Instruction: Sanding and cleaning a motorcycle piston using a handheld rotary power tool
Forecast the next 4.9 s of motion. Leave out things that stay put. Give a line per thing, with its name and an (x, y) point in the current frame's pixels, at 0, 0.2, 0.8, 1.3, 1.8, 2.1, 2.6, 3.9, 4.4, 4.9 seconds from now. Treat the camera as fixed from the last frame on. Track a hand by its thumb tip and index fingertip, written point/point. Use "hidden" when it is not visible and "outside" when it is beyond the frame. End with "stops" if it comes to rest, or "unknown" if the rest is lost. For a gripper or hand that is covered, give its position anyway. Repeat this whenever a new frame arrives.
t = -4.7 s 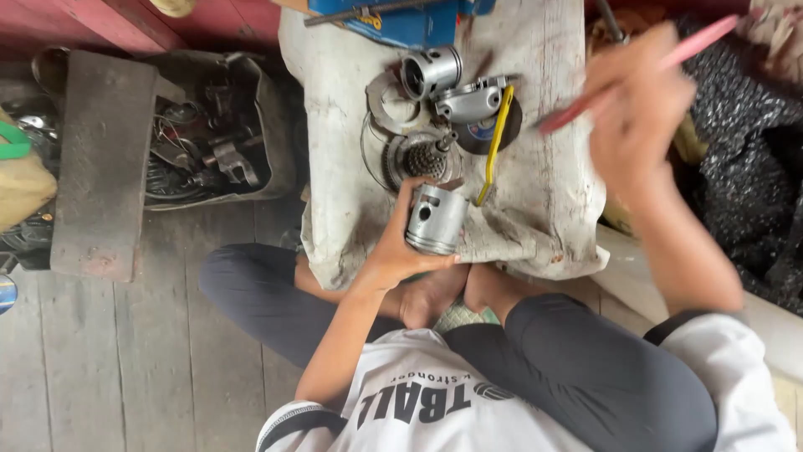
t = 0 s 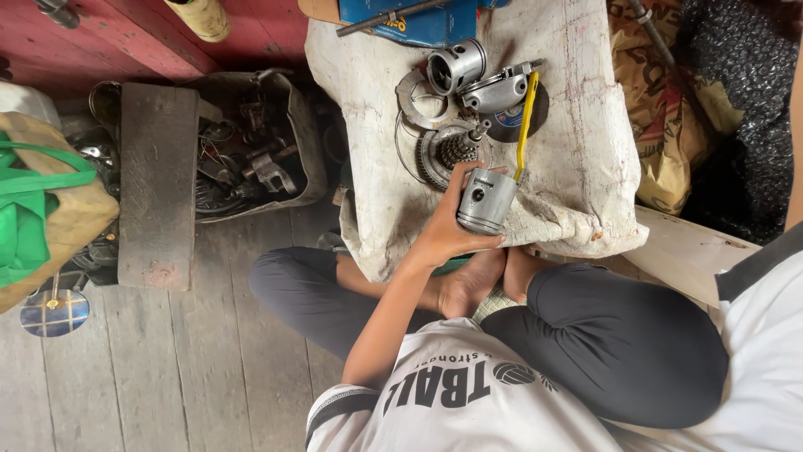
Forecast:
silver motorcycle piston: (486, 201) (485, 199) (475, 206) (465, 252) (462, 255) (444, 237) (425, 195) (459, 191) stops
red toothbrush: hidden hidden hidden (632, 211) (587, 204) (535, 220) (495, 187) (502, 201) (537, 185) (514, 198)
left hand: (500, 238)/(483, 175) (498, 237)/(481, 173) (487, 241)/(473, 178) (500, 283)/(456, 220) (491, 280)/(448, 220) (478, 264)/(426, 205) (472, 223)/(406, 168) (476, 231)/(458, 165) (476, 240)/(462, 170) (476, 238)/(461, 170)

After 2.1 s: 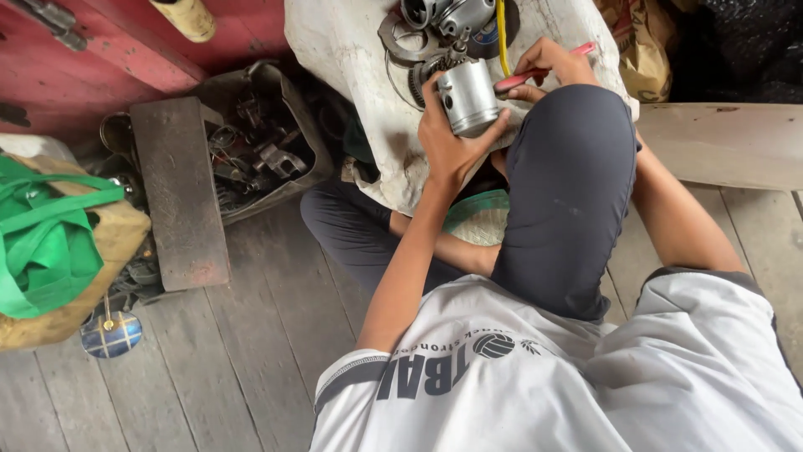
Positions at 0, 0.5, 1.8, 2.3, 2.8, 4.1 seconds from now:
silver motorcycle piston: (468, 98) (439, 76) (468, 68) (470, 82) (471, 80) (468, 75)
red toothbrush: (546, 68) (501, 33) (511, 48) (538, 24) (521, 45) (512, 56)
left hand: (505, 113)/(443, 74) (489, 83)/(416, 61) (495, 93)/(461, 50) (497, 113)/(465, 59) (496, 111)/(465, 58) (494, 107)/(466, 50)
right hand: (512, 96)/(526, 72) (493, 37)/(500, 26) (481, 67)/(482, 65) (494, 45)/(501, 45) (485, 63)/(488, 64) (470, 70)/(482, 75)

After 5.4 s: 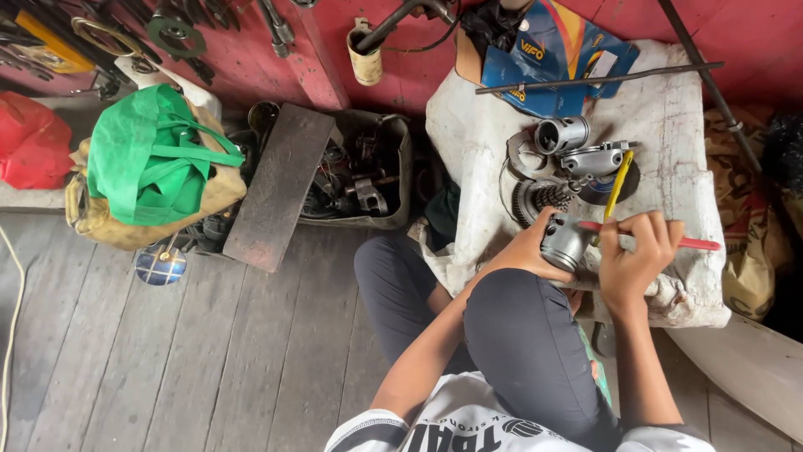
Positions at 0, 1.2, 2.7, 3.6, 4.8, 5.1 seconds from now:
red toothbrush: (647, 235) (631, 246) (624, 262) (646, 248) (629, 255) (647, 253)
right hand: (608, 221)/(615, 237) (601, 229)/(604, 245) (588, 247)/(594, 260) (615, 232)/(618, 246) (597, 240)/(600, 254) (615, 241)/(619, 253)

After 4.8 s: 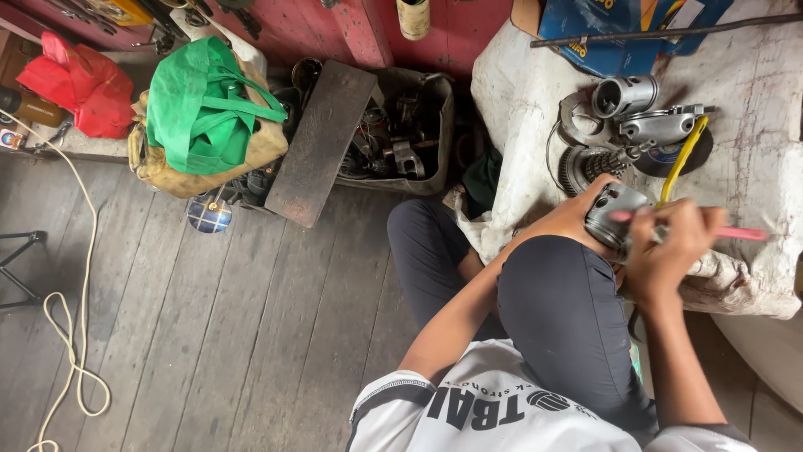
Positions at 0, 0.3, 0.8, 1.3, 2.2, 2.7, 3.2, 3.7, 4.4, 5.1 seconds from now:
silver motorcycle piston: (616, 215) (612, 214) (611, 207) (604, 210) (605, 209) (609, 214) (604, 209) stops
red toothbrush: (688, 226) (710, 224) (670, 223) (687, 207) (672, 217) (704, 204) (668, 220) (684, 214) (687, 208) (673, 219)
left hand: (605, 259)/(621, 193) (605, 257)/(620, 188) (602, 254)/(619, 184) (609, 251)/(613, 185) (612, 249)/(618, 187) (614, 251)/(617, 189) (614, 249)/(618, 185) (606, 248)/(609, 186) (612, 255)/(612, 187) (615, 249)/(614, 177)
right hand: (652, 208)/(653, 223) (672, 210)/(676, 222) (633, 205)/(641, 223) (643, 190)/(648, 212) (630, 198)/(642, 217) (654, 186)/(659, 206) (623, 199)/(638, 218) (617, 208)/(643, 207) (628, 213)/(647, 204) (623, 206)/(630, 210)

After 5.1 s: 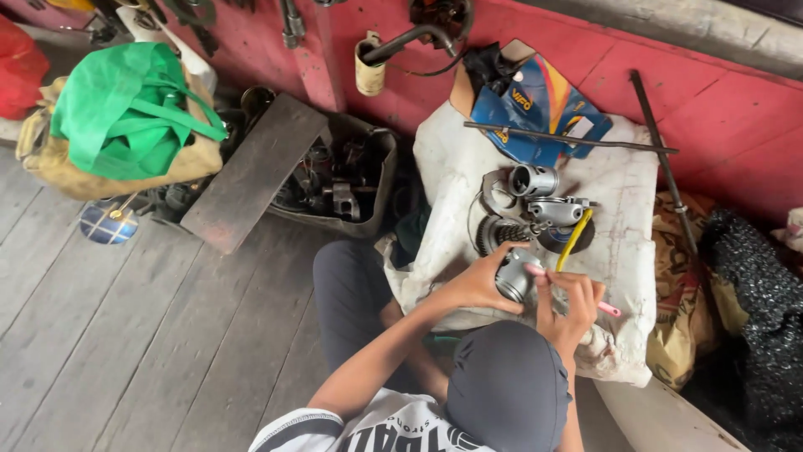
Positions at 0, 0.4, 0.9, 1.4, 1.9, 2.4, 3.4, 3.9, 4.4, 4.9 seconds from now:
red toothbrush: (572, 290) (576, 297) (594, 298) (593, 308) (572, 304) (595, 300) (590, 300) (563, 301) (584, 289) (563, 301)
right hand: (535, 273)/(541, 277) (540, 280)/(544, 287) (558, 282)/(564, 288) (550, 288)/(564, 295) (535, 289)/(551, 291) (552, 281)/(567, 288) (545, 280)/(557, 288) (525, 289)/(537, 291) (536, 275)/(549, 279) (523, 282)/(535, 287)

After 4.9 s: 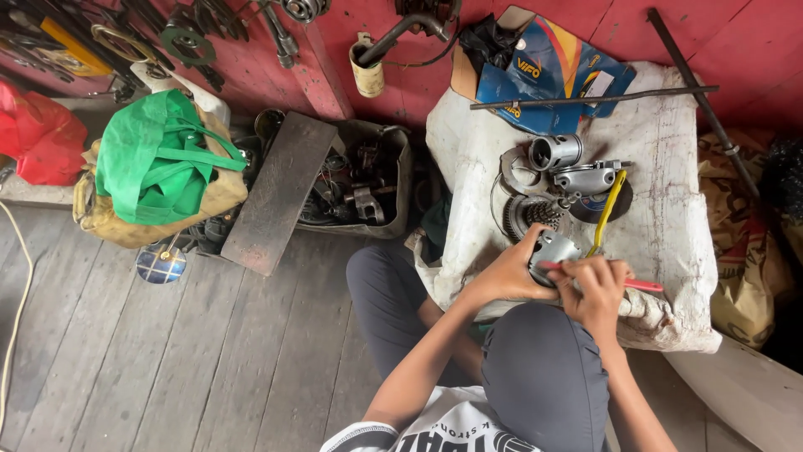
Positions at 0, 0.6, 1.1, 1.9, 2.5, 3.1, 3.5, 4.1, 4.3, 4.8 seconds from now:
red toothbrush: (600, 276) (619, 264) (604, 269) (634, 263) (619, 267) (600, 274) (607, 275) (632, 258) (601, 268) (628, 262)
right hand: (553, 263)/(566, 267) (561, 251)/(575, 255) (553, 259)/(564, 260) (574, 250)/(587, 256) (564, 259)/(575, 260) (552, 267)/(564, 268) (556, 266)/(570, 267) (572, 248)/(587, 251) (550, 263)/(564, 262) (570, 252)/(584, 255)

